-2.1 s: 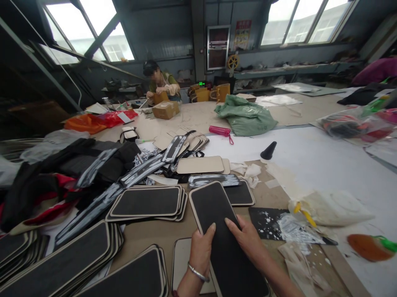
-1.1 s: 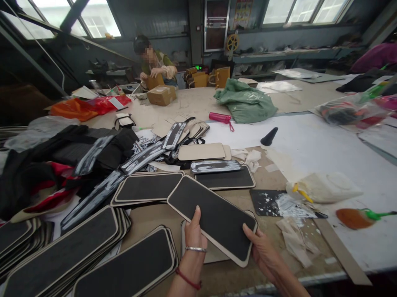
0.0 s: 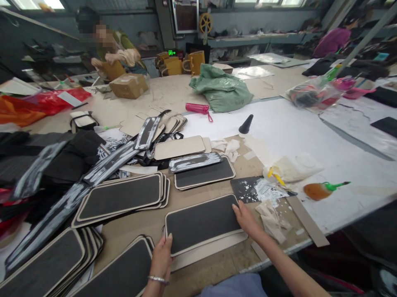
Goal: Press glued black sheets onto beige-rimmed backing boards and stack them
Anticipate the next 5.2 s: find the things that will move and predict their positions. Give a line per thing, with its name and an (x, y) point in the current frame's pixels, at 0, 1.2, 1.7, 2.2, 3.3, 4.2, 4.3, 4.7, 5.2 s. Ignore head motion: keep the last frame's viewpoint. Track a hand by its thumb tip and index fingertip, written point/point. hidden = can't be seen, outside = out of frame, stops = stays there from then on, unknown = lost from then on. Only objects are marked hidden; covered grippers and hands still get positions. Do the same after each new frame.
black panel with beige rim: (203, 224) (203, 224) (218, 211) (204, 226) (207, 219) (197, 161) (195, 158) (196, 153) (210, 179)
right hand: (234, 206)/(233, 208) (232, 207)/(232, 208) (235, 210)/(233, 204) outside (238, 207)/(244, 211) (223, 153)/(229, 157) (220, 150)/(226, 153) (222, 145)/(227, 148) (236, 172)/(241, 177)

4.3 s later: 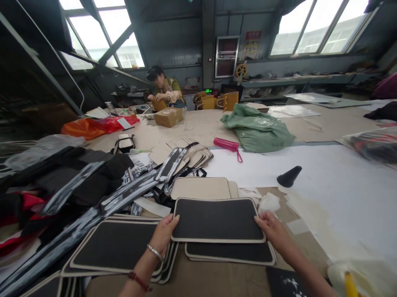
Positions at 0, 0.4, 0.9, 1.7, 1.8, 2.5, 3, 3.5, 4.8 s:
black panel with beige rim: (218, 220) (219, 213) (235, 264) (228, 240) stops
black sheet with glued back: (216, 222) (216, 222) (216, 222) (218, 214) (218, 215) (218, 211) outside outside outside
left hand: (183, 216)/(184, 216) (187, 208)/(186, 207) (197, 256)/(195, 256) (185, 232)/(180, 228) (181, 231)/(178, 225) (180, 217)/(182, 214) (148, 279)/(142, 271) outside outside
right hand: (255, 217)/(262, 224) (259, 211)/(265, 216) (280, 264)/(289, 276) (263, 230)/(260, 223) (259, 227)/(253, 221) (255, 213)/(253, 212) (286, 289)/(291, 290) outside outside

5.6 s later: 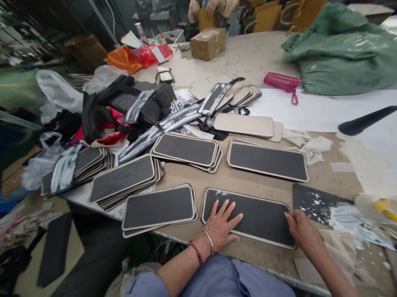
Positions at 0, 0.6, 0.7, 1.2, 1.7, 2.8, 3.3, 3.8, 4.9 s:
black sheet with glued back: (248, 218) (244, 215) (244, 215) (246, 215) (246, 213) (243, 215) (249, 216) (252, 217) (241, 213)
beige backing board: (248, 219) (248, 219) (248, 219) (248, 219) (248, 219) (242, 216) (247, 217) (250, 219) (241, 215)
left hand: (240, 241)/(243, 216) (232, 232)/(242, 216) (234, 232)/(243, 216) (241, 223)/(246, 215) (233, 219)/(229, 195) (205, 215)/(207, 202) (206, 217)/(206, 206) (216, 217)/(221, 225) (199, 201)/(210, 200)
right hand: (285, 213)/(290, 220) (295, 214)/(296, 218) (301, 216)/(299, 211) (255, 212)/(257, 196) (255, 212)/(255, 195) (293, 233)/(288, 223) (295, 225)/(287, 228) (296, 231)/(296, 237) (289, 220)/(284, 221)

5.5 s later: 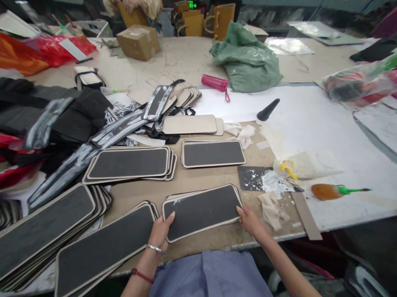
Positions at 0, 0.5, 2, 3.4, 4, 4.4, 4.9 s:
left hand: (175, 215)/(176, 211) (175, 213)/(176, 210) (175, 214)/(176, 211) (173, 201)/(172, 206) (166, 202)/(170, 210) (169, 213)/(171, 219) (167, 212)/(167, 220)
right hand: (236, 207)/(238, 213) (236, 209)/(237, 212) (239, 211)/(239, 220) (218, 205)/(220, 187) (220, 203)/(221, 188) (180, 218)/(183, 214) (192, 212)/(195, 217)

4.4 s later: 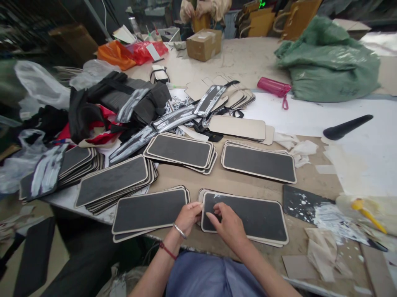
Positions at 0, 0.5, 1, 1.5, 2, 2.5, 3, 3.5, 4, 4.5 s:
black sheet with glued back: (243, 218) (242, 215) (241, 211) (241, 211) (233, 210) stops
beige backing board: (243, 219) (237, 214) (239, 211) (241, 212) (233, 211) stops
left hand: (208, 205)/(206, 211) (202, 203)/(199, 210) (203, 206)/(202, 212) (206, 206)/(200, 214) (198, 201)/(197, 208) (199, 198)/(198, 205) (198, 198)/(200, 204) (201, 201)/(196, 207) (223, 204)/(219, 187) (202, 202)/(200, 193)
right hand: (214, 213)/(216, 211) (227, 213)/(229, 219) (211, 211)/(210, 215) (205, 215)/(205, 216) (279, 217)/(276, 214) (274, 212)/(277, 206) (240, 207)/(241, 192) (241, 208)/(242, 192) (241, 208)/(242, 192) (282, 217)/(278, 209)

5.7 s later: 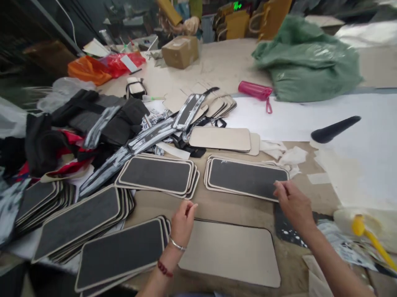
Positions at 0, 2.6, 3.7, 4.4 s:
black sheet with glued back: (153, 134) (159, 136) (225, 252) (222, 255)
left hand: (194, 207)/(193, 212) (121, 229)/(143, 213) (179, 250)/(181, 257) (180, 249)/(179, 258)
right hand: (276, 186)/(277, 193) (105, 178)/(131, 178) (246, 286)/outside (276, 276)/(276, 278)

